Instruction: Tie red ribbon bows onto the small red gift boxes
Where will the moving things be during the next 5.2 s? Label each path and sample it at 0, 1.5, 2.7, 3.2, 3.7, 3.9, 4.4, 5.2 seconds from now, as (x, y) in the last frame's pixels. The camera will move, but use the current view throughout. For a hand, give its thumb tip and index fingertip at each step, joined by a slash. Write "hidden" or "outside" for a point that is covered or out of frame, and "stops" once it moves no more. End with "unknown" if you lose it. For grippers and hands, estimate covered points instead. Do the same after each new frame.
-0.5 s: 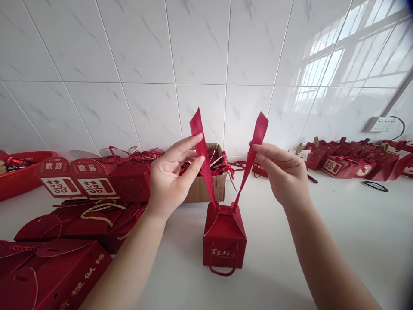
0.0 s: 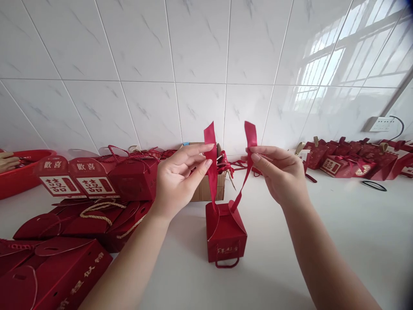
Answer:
small red cube gift box: (225, 234) (226, 234) (226, 234) (227, 234) (225, 234) (238, 252) stops
red satin bow ribbon: (224, 198) (226, 171) (225, 176) (224, 180) (224, 215) (226, 215) (224, 217) (225, 223)
left hand: (212, 163)/(212, 150) (230, 172)/(226, 167) (223, 171)/(222, 174) (206, 179)/(208, 179) (145, 216)/(161, 223) (158, 212)/(171, 218) (211, 213)/(205, 214) (218, 224)/(206, 234)
right hand: (253, 157)/(254, 150) (230, 171)/(229, 183) (234, 178)/(222, 180) (252, 180)/(247, 183) (287, 212)/(287, 218) (289, 208)/(286, 209) (238, 202)/(241, 213) (239, 217)/(258, 227)

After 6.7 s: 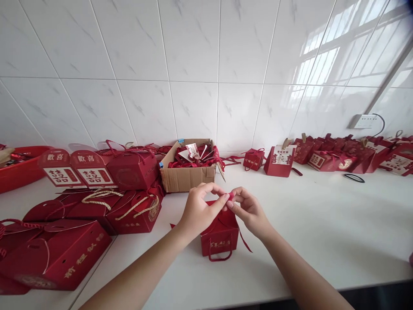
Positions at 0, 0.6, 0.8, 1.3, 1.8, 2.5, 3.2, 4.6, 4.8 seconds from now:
red satin bow ribbon: (230, 199) (224, 204) (225, 208) (221, 206) (220, 207) (220, 207) (216, 200) (213, 207) (213, 209)
left hand: (229, 195)/(227, 198) (210, 196)/(208, 198) (204, 205)/(198, 205) (208, 205)/(199, 219) (212, 214)/(212, 215) (211, 215)/(209, 217) (217, 195)/(220, 200) (214, 211)/(211, 212) (212, 212)/(211, 213)
right hand: (230, 201)/(231, 200) (224, 205)/(223, 209) (223, 205)/(221, 207) (226, 202)/(222, 207) (227, 201)/(222, 206) (227, 200)/(224, 206) (219, 207)/(214, 214) (219, 207)/(216, 206) (220, 208)/(216, 207)

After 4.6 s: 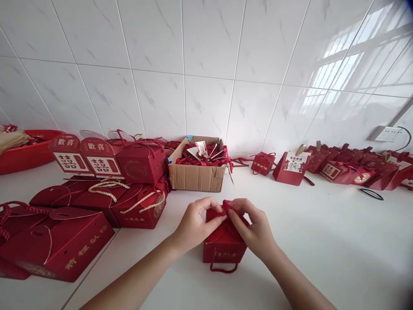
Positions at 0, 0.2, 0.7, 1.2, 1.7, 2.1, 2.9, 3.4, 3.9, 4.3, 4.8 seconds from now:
small red cube gift box: (224, 241) (224, 241) (224, 241) (224, 241) (220, 251) (220, 251) (215, 251) stops
red satin bow ribbon: (224, 210) (224, 212) (224, 214) (223, 214) (225, 224) (225, 226) (223, 225) (225, 229) (224, 231) (221, 227) (224, 228)
left hand: (225, 214)/(222, 215) (222, 215)/(221, 216) (218, 214)/(221, 217) (222, 217)/(221, 216) (216, 222)/(219, 223) (214, 222)/(219, 224) (216, 225)/(221, 222) (209, 219)/(217, 215) (218, 222)/(214, 228) (210, 221)/(214, 229) (221, 220)/(209, 225)
right hand: (231, 211)/(228, 209) (231, 211)/(227, 210) (229, 214)/(228, 220) (227, 213)/(224, 226) (235, 209)/(230, 210) (242, 220)/(238, 215) (227, 216)/(220, 211) (235, 219)/(216, 234) (233, 222)/(217, 235) (232, 223)/(218, 236) (234, 221)/(221, 230)

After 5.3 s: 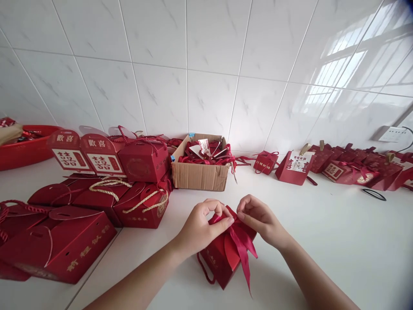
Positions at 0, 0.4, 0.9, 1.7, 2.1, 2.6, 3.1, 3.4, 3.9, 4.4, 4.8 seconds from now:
small red cube gift box: (224, 254) (226, 245) (226, 246) (229, 247) (229, 246) (229, 246) (229, 246) (229, 246) (229, 246) (229, 246) (229, 252)
left hand: (232, 220)/(215, 222) (231, 217)/(210, 220) (229, 221)/(207, 221) (235, 223)/(206, 219) (236, 224)/(215, 225) (215, 192)/(216, 218) (235, 223)/(226, 220) (234, 224)/(228, 221) (230, 214)/(223, 215) (228, 213)/(216, 223) (233, 219)/(213, 221)
right hand: (240, 213)/(241, 215) (240, 210)/(242, 211) (246, 209)/(250, 210) (247, 206)/(250, 206) (246, 203)/(256, 208) (260, 205)/(271, 230) (241, 232)/(247, 233) (244, 231)/(253, 233) (253, 200)/(261, 219) (246, 217)/(250, 219) (248, 220)/(256, 226)

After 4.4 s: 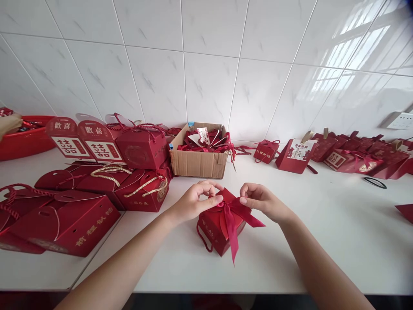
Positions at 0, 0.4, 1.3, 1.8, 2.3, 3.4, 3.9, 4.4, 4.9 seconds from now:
small red cube gift box: (222, 225) (223, 231) (225, 233) (224, 231) (222, 232) (221, 225) (250, 200) (249, 149) (249, 149)
red satin bow ribbon: (228, 206) (227, 211) (227, 214) (226, 215) (225, 210) (222, 206) (250, 182) (251, 140) (251, 140)
left hand: (223, 197)/(211, 206) (227, 203)/(208, 204) (231, 213)/(214, 212) (231, 213)/(218, 212) (228, 203)/(211, 212) (216, 189)/(209, 199) (201, 176)/(206, 179) (212, 185)/(211, 183) (124, 124)/(109, 115)
right hand: (240, 201)/(245, 203) (242, 203)/(250, 209) (233, 205)/(251, 211) (234, 204)/(251, 211) (236, 199)/(249, 209) (255, 212)/(230, 182) (257, 211)/(248, 174) (256, 187)/(256, 180) (256, 188)/(256, 183)

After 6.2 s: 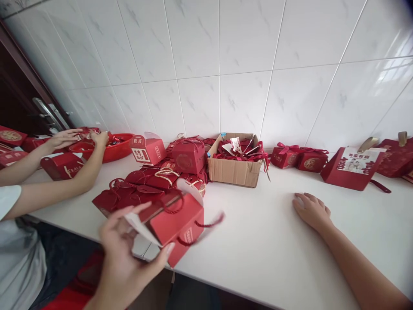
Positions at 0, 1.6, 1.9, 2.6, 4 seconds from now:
double-happiness box with rope handles: (173, 222) (179, 203) stops
double-happiness box with open flaps: (147, 150) (130, 107) (218, 176) (265, 198) (283, 190)
left hand: (169, 238)/(134, 203) (139, 112)/(96, 99) (217, 187)/(196, 152) (269, 211)/(248, 182) (286, 174)/(279, 159)
right hand: (295, 199)/(295, 195) (295, 199)/(294, 194) (295, 198)/(295, 194) (290, 171)/(285, 169) (320, 162)/(325, 174)

